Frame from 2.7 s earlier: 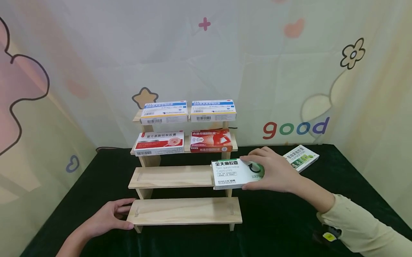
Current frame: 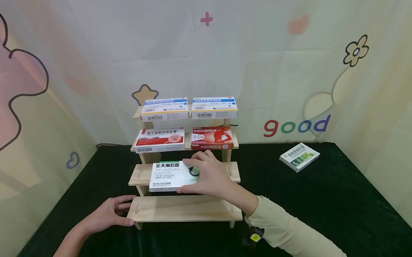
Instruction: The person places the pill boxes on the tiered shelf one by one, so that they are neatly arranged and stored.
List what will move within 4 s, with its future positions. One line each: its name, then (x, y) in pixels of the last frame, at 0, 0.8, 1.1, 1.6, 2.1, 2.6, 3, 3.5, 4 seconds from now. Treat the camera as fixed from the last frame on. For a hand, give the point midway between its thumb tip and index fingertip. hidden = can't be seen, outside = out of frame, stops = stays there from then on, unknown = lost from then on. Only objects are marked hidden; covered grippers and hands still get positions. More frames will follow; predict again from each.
white pill box with green ring logo: (175, 175) (162, 173) (158, 173) (155, 172) stops
right hand: (184, 172) (172, 170) (169, 170) (167, 169) (164, 169) (163, 170) (163, 171) (165, 170) (173, 171)

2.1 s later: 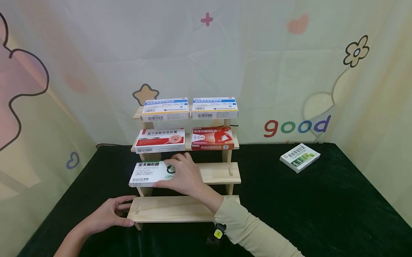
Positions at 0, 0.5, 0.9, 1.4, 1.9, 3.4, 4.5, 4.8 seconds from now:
right hand: (165, 170) (163, 171) (163, 171) (166, 170) (173, 172) (230, 162) (274, 146) (283, 144)

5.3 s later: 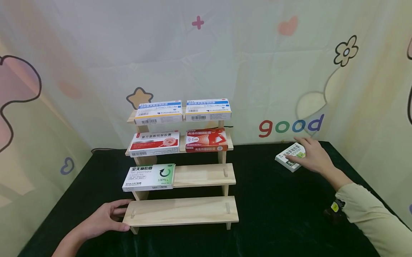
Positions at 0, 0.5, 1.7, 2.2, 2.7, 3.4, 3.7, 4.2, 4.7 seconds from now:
white pill box with green picture stripe: (294, 157) (294, 156) (293, 156) (293, 156) (293, 153) (292, 153) (292, 152) (293, 152) (290, 149)
right hand: (287, 146) (289, 149) (294, 151) (295, 151) (296, 148) (299, 142) (298, 142) (299, 143) (297, 140)

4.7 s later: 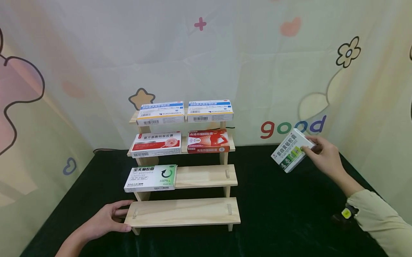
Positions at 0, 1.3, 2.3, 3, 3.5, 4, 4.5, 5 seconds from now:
white pill box with green picture stripe: (293, 150) (273, 152) (253, 167) (229, 172) (218, 175) (215, 176) (213, 176) (211, 176)
right hand: (300, 141) (284, 144) (271, 156) (249, 164) (239, 168) (236, 171) (233, 174) (232, 174)

